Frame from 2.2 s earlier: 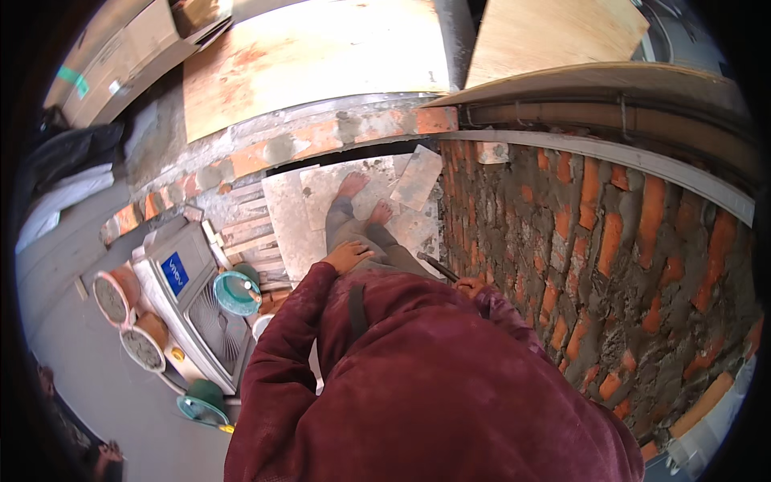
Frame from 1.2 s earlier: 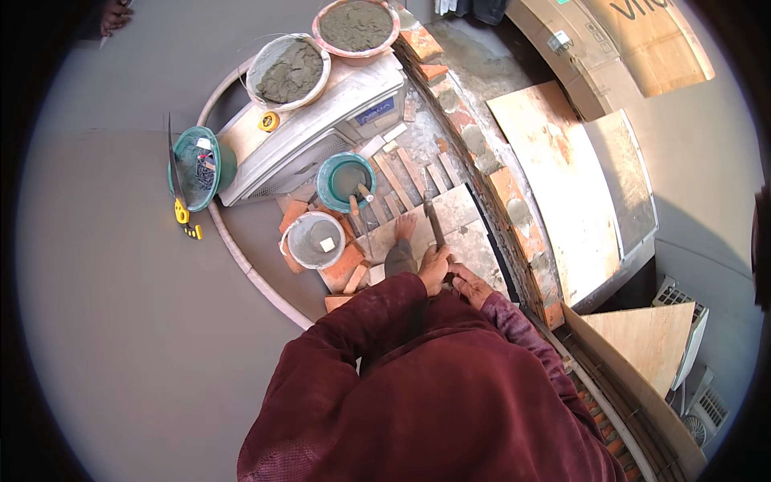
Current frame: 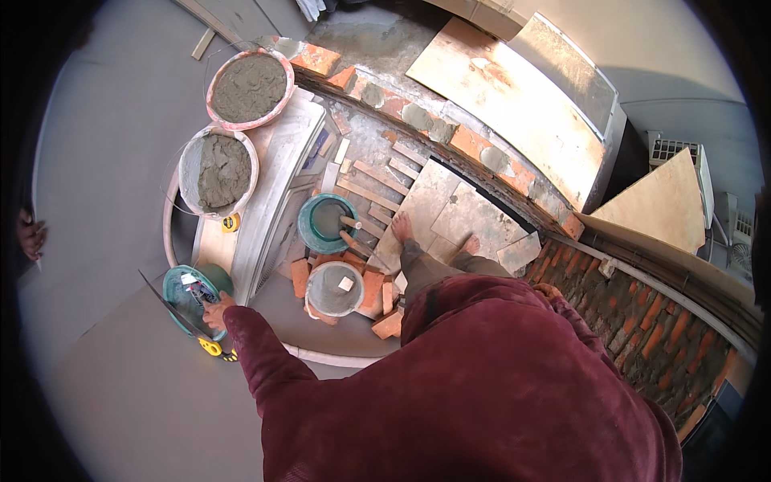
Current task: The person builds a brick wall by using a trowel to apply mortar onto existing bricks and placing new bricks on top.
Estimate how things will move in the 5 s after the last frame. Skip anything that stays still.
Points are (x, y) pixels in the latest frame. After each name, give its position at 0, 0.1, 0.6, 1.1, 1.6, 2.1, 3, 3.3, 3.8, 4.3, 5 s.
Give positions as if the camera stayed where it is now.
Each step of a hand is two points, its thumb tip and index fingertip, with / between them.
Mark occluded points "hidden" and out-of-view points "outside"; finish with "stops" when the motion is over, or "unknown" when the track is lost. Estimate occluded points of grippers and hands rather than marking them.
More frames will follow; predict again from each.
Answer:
dark flat metal chisel: (201, 301) (189, 317) hidden hidden hidden hidden hidden hidden hidden hidden hidden
pink-rimmed mortar bucket: (249, 88) (249, 88) (249, 88) (249, 88) (249, 88) (244, 90) (478, 200) (478, 224) (478, 243) stops
left hand: (220, 292)/(207, 308) (208, 283)/(192, 289) (193, 160)/(201, 156) (171, 76)/(197, 82) (159, 81)/(175, 76) (191, 61)/(201, 66) (482, 187)/(473, 187) (479, 236)/(473, 233) (492, 255)/(496, 236) (518, 197)/(538, 184) (475, 206)/(488, 198)
right hand: (534, 290)/(530, 286) (514, 291)/(510, 288) (483, 279)/(479, 278) (475, 285)/(472, 285) (487, 262)/(483, 260) (456, 283)/(451, 283) (431, 300)/(432, 295) (423, 328)/(427, 320) (405, 327)/(410, 320) (405, 320)/(411, 313) (418, 293)/(418, 290)

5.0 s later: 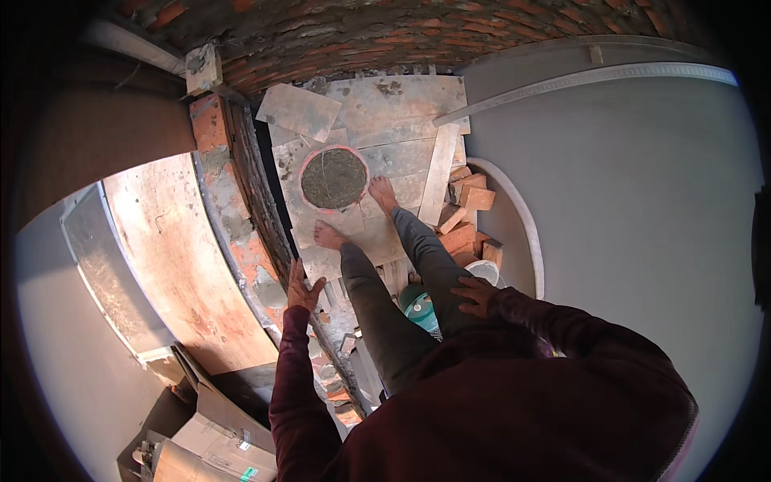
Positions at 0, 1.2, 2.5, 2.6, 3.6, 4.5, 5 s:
wooden-handled trowel: hidden hidden (441, 293) (440, 286) (382, 148) (354, 169) (351, 137)
left hand: (325, 280)/(297, 258) (366, 301)/(365, 302) (452, 300)/(453, 299) (454, 302)/(454, 300) (484, 247)/(464, 249) (476, 247)/(463, 248) (475, 243)/(463, 245)
right hand: (460, 310)/(452, 290) (430, 101)/(419, 90) (458, 228)/(457, 226) (458, 227)/(456, 223) (412, 160)/(399, 147) (367, 173)/(371, 168) (375, 136)/(366, 133)

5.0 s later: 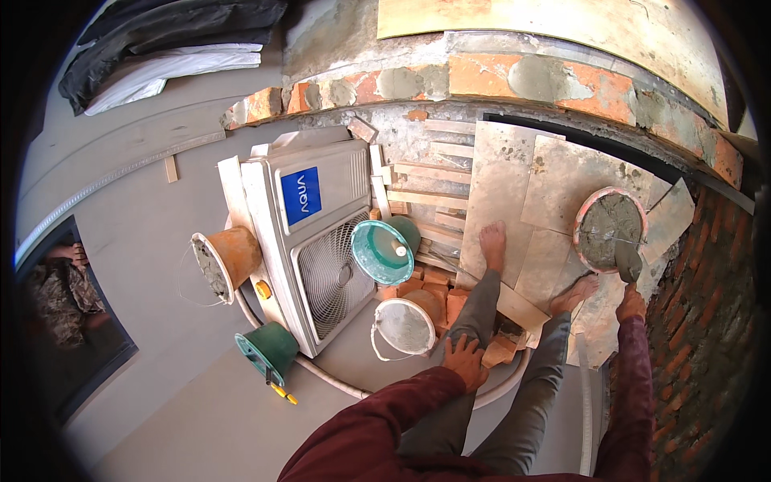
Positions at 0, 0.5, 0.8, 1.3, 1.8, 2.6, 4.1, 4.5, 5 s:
wooden-handled trowel: (629, 266) (600, 262) (614, 259) (612, 258) (609, 260) (609, 267) (642, 318) (651, 351) (637, 362)
right hand: (624, 298)/(629, 288) (614, 279)/(604, 290) (606, 280)/(610, 281) (603, 273)/(600, 274) (601, 281)/(603, 283) (617, 287)/(607, 290) (636, 348)/(639, 345) (631, 380)/(633, 379) (595, 393)/(600, 392)

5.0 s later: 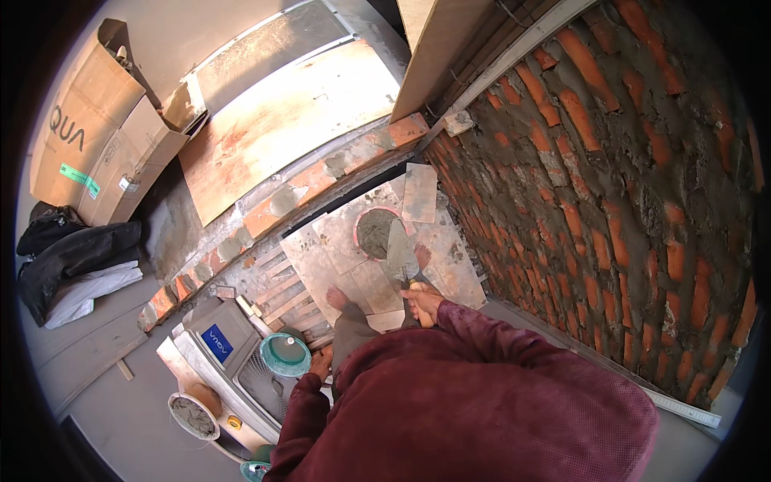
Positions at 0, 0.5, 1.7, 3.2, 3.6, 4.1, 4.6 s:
wooden-handled trowel: (402, 263) (402, 224) (333, 207) (376, 240) (386, 233) (392, 180) (392, 192)
left hand: (326, 353)/(328, 356) (361, 328)/(331, 311) (345, 326)/(332, 318) (342, 330)/(330, 324) (338, 321)/(326, 314) (342, 315)/(329, 309) (342, 316)/(331, 311)
right hand: (398, 293)/(407, 292) (393, 249)/(393, 244) (341, 229)/(346, 225) (382, 259)/(384, 254) (388, 257)/(393, 255) (387, 207)/(398, 203) (388, 214)/(394, 213)

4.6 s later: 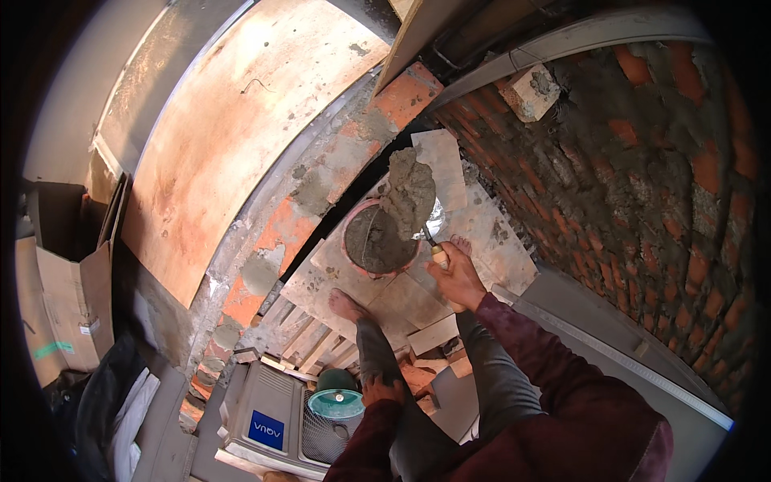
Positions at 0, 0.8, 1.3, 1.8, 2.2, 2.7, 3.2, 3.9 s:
wooden-handled trowel: (420, 218) (415, 131) (428, 120) (405, 154) (427, 222) (394, 258) (402, 258) (415, 199)
right hand: (426, 262)/(433, 253) (428, 161)/(431, 168) (435, 145)/(434, 154) (424, 188)/(430, 186) (455, 253)/(454, 235) (401, 274)/(406, 266) (414, 280)/(416, 272) (427, 242)/(427, 238)

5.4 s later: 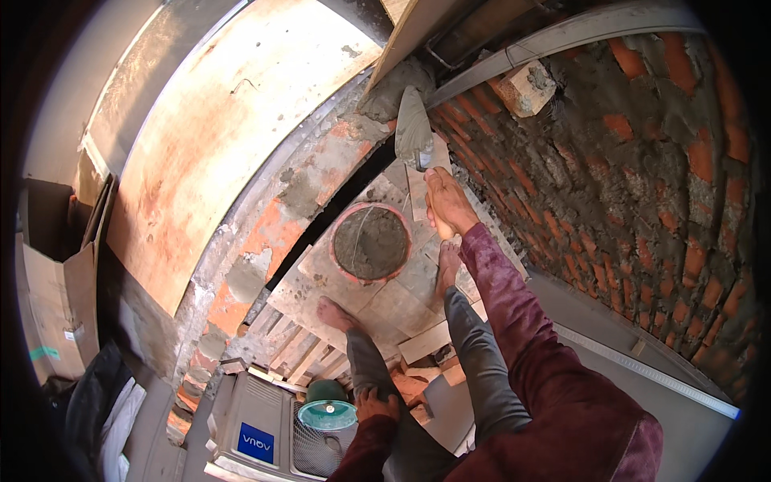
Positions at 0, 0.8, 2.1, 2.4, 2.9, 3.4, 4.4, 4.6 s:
wooden-handled trowel: (417, 142) (401, 149) (389, 261) (403, 267) (375, 223) (381, 170) (391, 106) (424, 93)
right hand: (434, 166)/(427, 179) (413, 167)/(396, 181) (391, 281)/(394, 278) (412, 298)/(413, 289) (396, 259)/(391, 262) (403, 204)/(408, 208) (424, 114)/(424, 108) (458, 133)/(462, 120)

